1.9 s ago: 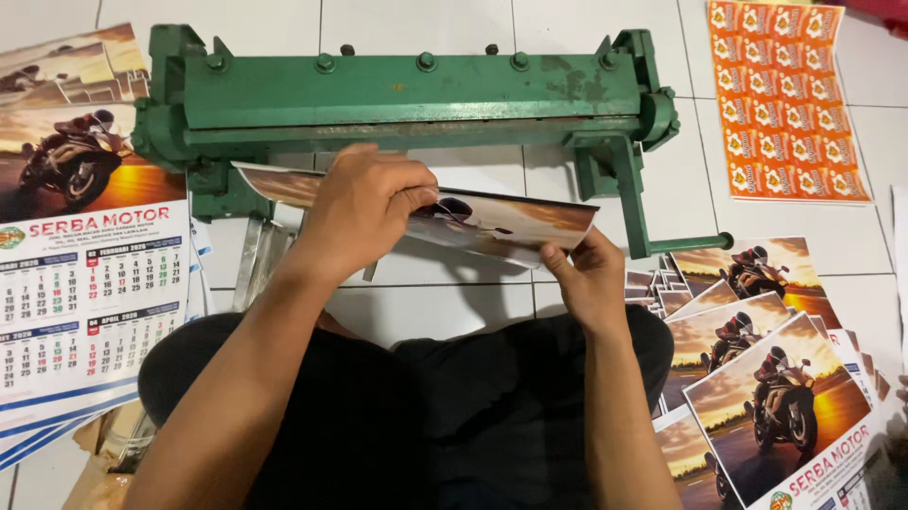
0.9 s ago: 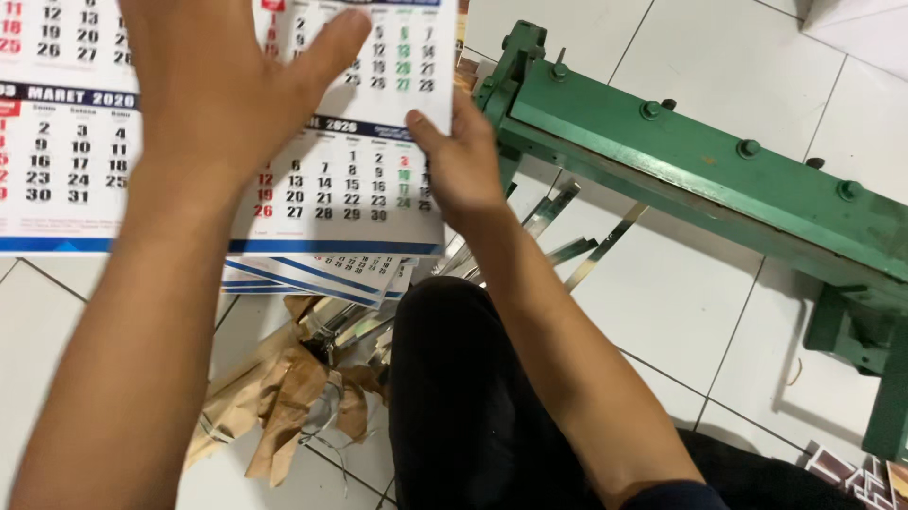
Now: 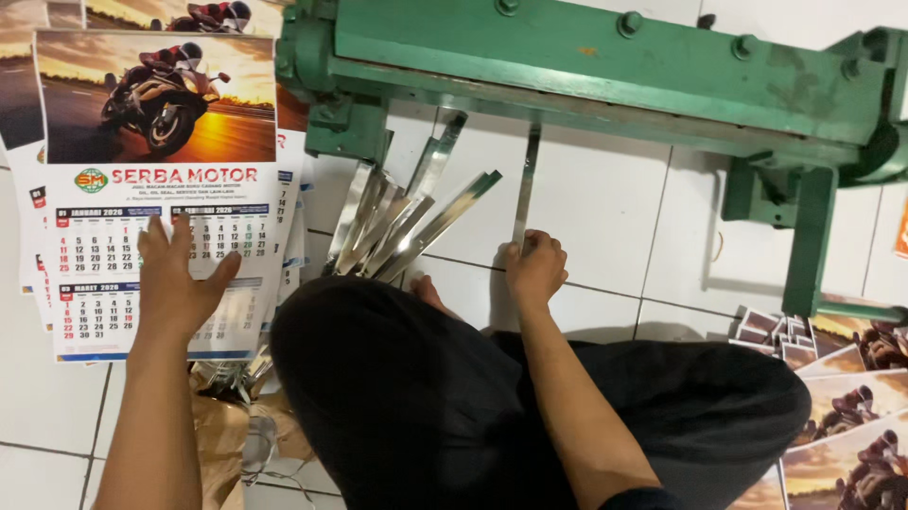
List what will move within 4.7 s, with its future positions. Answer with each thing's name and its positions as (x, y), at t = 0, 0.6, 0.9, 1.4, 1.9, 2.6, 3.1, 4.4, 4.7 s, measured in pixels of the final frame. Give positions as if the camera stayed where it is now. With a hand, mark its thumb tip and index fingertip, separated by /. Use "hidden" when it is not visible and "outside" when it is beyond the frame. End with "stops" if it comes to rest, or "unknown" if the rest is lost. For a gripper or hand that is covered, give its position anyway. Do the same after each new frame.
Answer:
motorcycle wall calendar: (160, 198) (189, 196) stops
motorcycle wall calendar: (858, 475) (858, 475) (858, 475) (858, 475) (858, 475) (858, 475) (858, 475) outside outside
thin metal binding strip: (528, 191) (668, 282) (626, 291) (700, 263) (640, 153) (614, 107) (622, 110) (601, 112) (601, 112)
thin metal binding strip: hidden (573, 246) (544, 266) (538, 283) (520, 276) (529, 280) (525, 279) stops
left hand: (239, 269)/(186, 225) (579, 334)/(600, 268) (543, 297)/(565, 289) (566, 252)/(566, 256) (550, 149)/(529, 153) (551, 107)/(550, 132) (565, 119)/(555, 134) (618, 205)/(609, 124) (639, 240)/(659, 156)
right hand: (517, 256)/(528, 247) (628, 325)/(625, 300) (630, 338)/(615, 320) (663, 292)/(629, 291) (653, 281)/(638, 280) (628, 291)/(613, 288) (625, 296)/(607, 290) (766, 476)/(857, 482) (793, 507)/(815, 485)

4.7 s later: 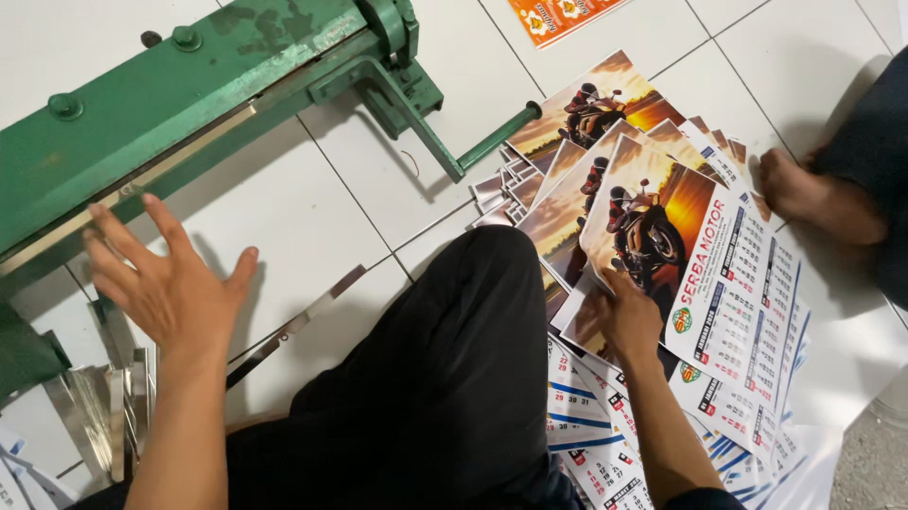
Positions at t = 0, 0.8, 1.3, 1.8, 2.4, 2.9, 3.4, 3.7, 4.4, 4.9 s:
motorcycle wall calendar: (707, 269) (506, 336) (363, 360) (133, 221) (282, 338) (194, 292) (180, 275) (173, 273) (171, 265) (170, 263)
left hand: (254, 259)/(150, 205) (386, 367)/(391, 336) outside/(18, 380) unknown
right hand: (604, 309)/(606, 278) (405, 441)/(397, 369) (503, 6)/outside (403, 28)/outside (423, 232)/(427, 225) (316, 175)/(321, 144) (308, 162)/(308, 134) (301, 159)/(301, 130) (289, 151)/(294, 126) (290, 150)/(294, 125)

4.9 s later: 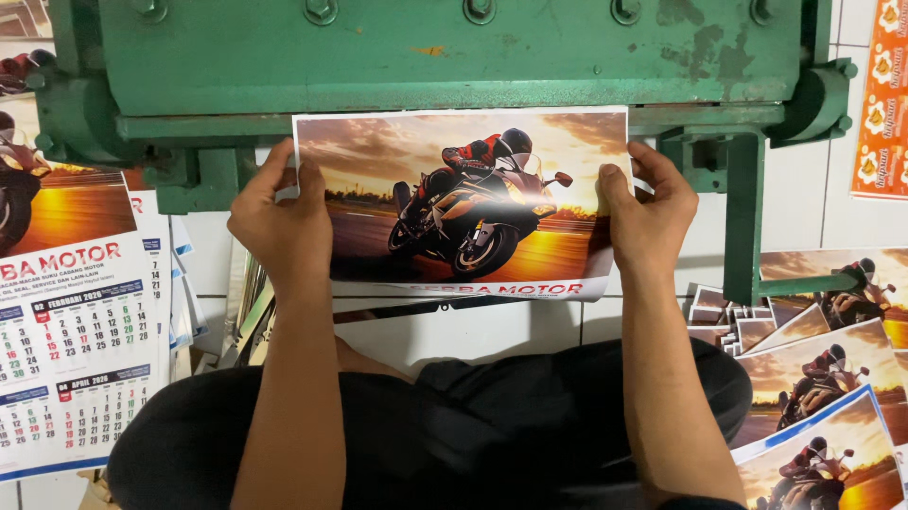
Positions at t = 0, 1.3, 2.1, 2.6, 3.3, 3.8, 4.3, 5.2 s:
motorcycle wall calendar: (464, 231) (470, 232) (455, 233) (445, 235) (437, 232) (448, 232) (445, 229) (465, 233)
left hand: (305, 174)/(291, 152) (306, 144)/(289, 150) (311, 139)/(291, 146) (307, 145)/(275, 138) (316, 137)/(288, 124) (321, 131)/(294, 127) (314, 133)/(293, 134) (319, 136)/(296, 142)
right hand: (616, 176)/(637, 155) (613, 170)/(616, 147) (495, 134)/(518, 132) (425, 131)/(510, 118) (433, 124)/(510, 118) (431, 122)/(513, 114) (425, 120)/(497, 115) (524, 127)/(554, 135)

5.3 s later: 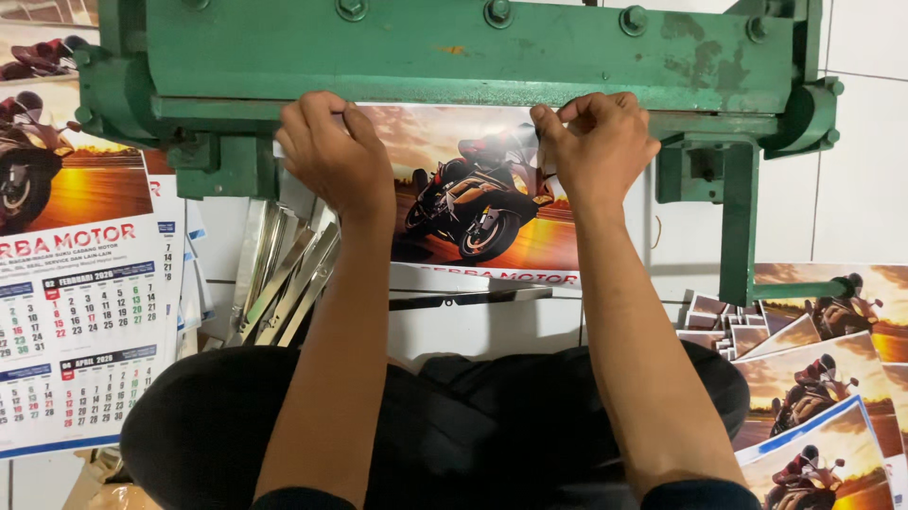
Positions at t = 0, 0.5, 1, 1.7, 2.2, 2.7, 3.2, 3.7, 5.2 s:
left hand: (342, 122)/(343, 121) (463, 116)/(454, 63) (465, 115)/(454, 59) (394, 127)/(386, 56) (371, 119)/(378, 67) (415, 122)/(382, 63) (416, 118)/(388, 71) (417, 115)/(385, 72) (346, 121)/(315, 49)
right hand: (539, 121)/(563, 129) (539, 120)/(564, 129) (527, 121)/(561, 124) (536, 130)/(563, 125) (538, 129)/(563, 124) (537, 127)/(562, 128) (536, 124)/(563, 126) (469, 127)/(559, 110) (446, 116)/(530, 69)

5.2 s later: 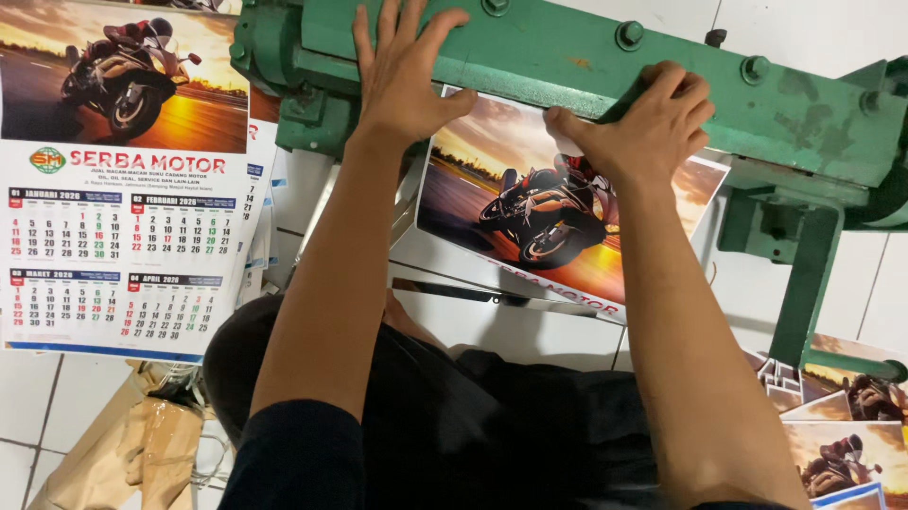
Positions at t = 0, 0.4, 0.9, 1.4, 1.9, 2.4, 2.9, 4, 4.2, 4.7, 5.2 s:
motorcycle wall calendar: (550, 227) (549, 223) (549, 219) (550, 211) (560, 209) (559, 210) (558, 209) (551, 216) (552, 215) (558, 217) (559, 220)
left hand: (469, 104)/(464, 32) (492, 114)/(465, 33) (495, 110)/(472, 28) (500, 102)/(472, 33) (503, 99)/(471, 44) (501, 98)/(467, 43) (497, 102)/(468, 44) (500, 108)/(479, 29) (498, 105)/(478, 32) (603, 148)/(621, 72) (606, 138)/(633, 65)
right hand: (558, 118)/(652, 91) (551, 120)/(641, 85) (550, 106)/(634, 85) (607, 129)/(666, 94) (710, 159)/(814, 100) (707, 153)/(763, 116) (711, 144)/(761, 113) (626, 138)/(669, 126) (627, 139)/(670, 125) (624, 132)/(669, 125) (625, 131)/(672, 125)

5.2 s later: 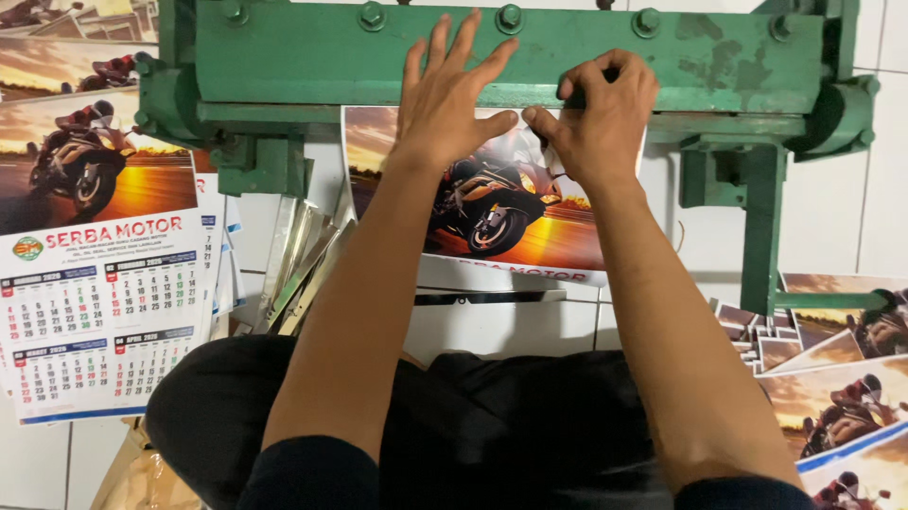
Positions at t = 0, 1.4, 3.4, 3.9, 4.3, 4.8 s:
motorcycle wall calendar: (485, 215) (488, 204) (516, 125) (495, 146) (480, 165) (480, 158)
green crimping press lever: (759, 300) (759, 300) hidden outside (749, 297) (753, 295)
left hand: (512, 127)/(517, 51) (507, 128)/(509, 55) (554, 118)/(525, 43) (523, 151)/(521, 56) (500, 198)/(506, 130) (513, 199)/(502, 130)
right hand: (525, 116)/(569, 100) (627, 123)/(649, 127) unknown

